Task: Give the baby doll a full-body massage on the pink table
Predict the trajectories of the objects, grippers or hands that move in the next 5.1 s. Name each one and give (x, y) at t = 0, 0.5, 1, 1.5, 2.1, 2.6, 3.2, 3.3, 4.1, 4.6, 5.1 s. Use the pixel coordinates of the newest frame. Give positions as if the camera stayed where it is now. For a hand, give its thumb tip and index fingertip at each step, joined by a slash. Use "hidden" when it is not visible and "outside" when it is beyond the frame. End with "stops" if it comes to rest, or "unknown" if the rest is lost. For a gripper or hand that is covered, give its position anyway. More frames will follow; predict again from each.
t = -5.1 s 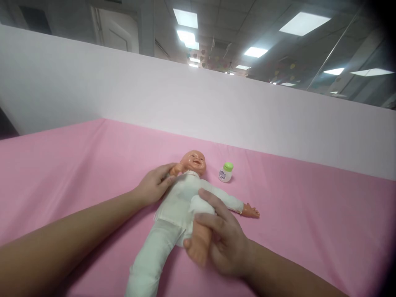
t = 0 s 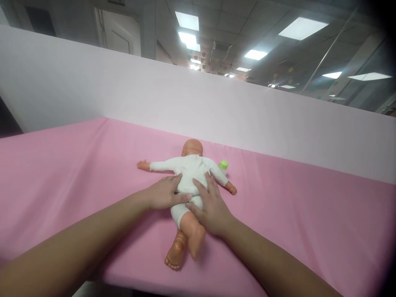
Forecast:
baby doll in white suit: (191, 178) (191, 178) (191, 179) (191, 186) (190, 190) (190, 194) (189, 198) (189, 198) (189, 198) (189, 198) (184, 197)
left hand: (184, 195)/(185, 178) (178, 208)/(183, 171) (186, 200)/(185, 171) (189, 211)/(191, 209) (187, 203)/(185, 210) (191, 201)/(190, 200) (191, 199)/(193, 192) (190, 199)/(194, 188) (191, 201)/(193, 176) (191, 195)/(188, 171) (178, 186)/(165, 192)
right hand: (189, 205)/(194, 180) (194, 212)/(198, 179) (198, 204)/(201, 180) (193, 214)/(194, 209) (195, 211)/(193, 206) (194, 210)/(191, 199) (195, 202)/(192, 189) (195, 202)/(195, 183) (194, 204)/(196, 181) (196, 200)/(200, 178) (197, 198)/(199, 183)

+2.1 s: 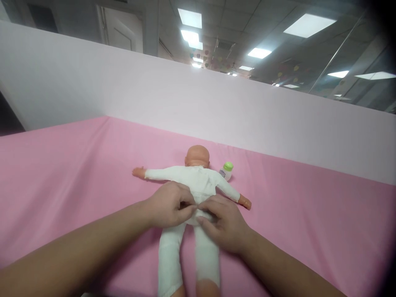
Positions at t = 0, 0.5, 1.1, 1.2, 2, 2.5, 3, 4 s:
baby doll in white suit: (195, 194) (195, 198) (195, 202) (195, 202) (195, 202) (195, 202) (189, 201) (190, 202)
left hand: (192, 208)/(189, 215) (196, 205)/(195, 204) (195, 203)/(198, 196) (195, 204)/(199, 191) (196, 205)/(198, 178) (196, 199)/(192, 173) (182, 189)/(168, 194) (188, 194)/(194, 170)
right hand: (201, 217)/(198, 211) (199, 215)/(196, 203) (200, 207)/(197, 192) (200, 206)/(200, 186) (199, 209)/(201, 183) (201, 203)/(205, 180) (202, 202)/(204, 185) (202, 199)/(194, 184)

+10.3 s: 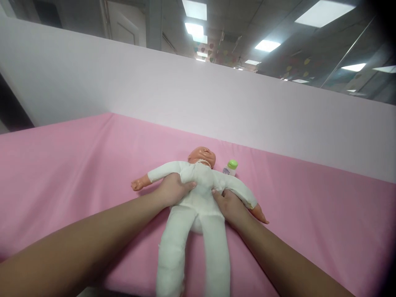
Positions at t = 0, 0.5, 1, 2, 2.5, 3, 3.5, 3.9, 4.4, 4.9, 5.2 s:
left hand: (196, 183)/(190, 187) (192, 180)/(176, 190) (190, 179)/(172, 187) (198, 150)/(196, 143) (194, 149)/(195, 144) (200, 151)/(196, 145) (195, 149)/(194, 144) (199, 151)/(196, 145) (198, 150)/(196, 146) (196, 151)/(195, 143) (200, 152)/(197, 144)
right hand: (212, 188)/(210, 191) (211, 188)/(214, 198) (209, 185)/(216, 200) (202, 150)/(207, 146) (209, 152)/(209, 148) (203, 150)/(209, 148) (208, 153)/(209, 148) (203, 151)/(209, 148) (206, 149)/(208, 149) (206, 153)/(209, 148) (201, 151)/(209, 148)

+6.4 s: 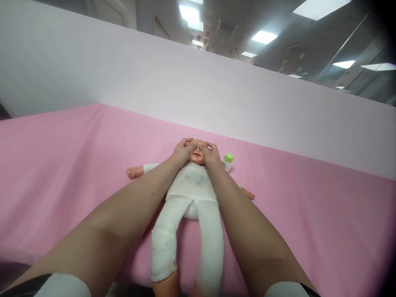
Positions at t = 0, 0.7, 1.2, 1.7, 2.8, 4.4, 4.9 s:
left hand: (197, 144)/(193, 140) (196, 147)/(193, 139) (193, 143)/(192, 140) (198, 145)/(193, 140) (195, 147)/(192, 145) (194, 151)/(192, 150) (191, 147)/(192, 150)
right hand: (200, 143)/(205, 142) (200, 146)/(205, 141) (204, 145)/(204, 142) (199, 145)/(204, 142) (204, 149)/(207, 144) (200, 154)/(204, 148) (203, 151)/(203, 151)

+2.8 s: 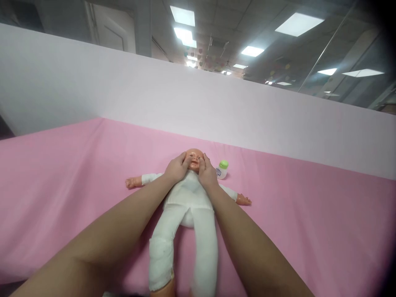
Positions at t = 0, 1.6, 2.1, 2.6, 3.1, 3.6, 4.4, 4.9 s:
right hand: (201, 158)/(203, 153) (197, 163)/(201, 157) (199, 160)/(200, 159) (197, 162)/(201, 157) (195, 163)/(201, 159) (200, 161)/(201, 161) (195, 162)/(203, 155) (204, 159)/(203, 155)

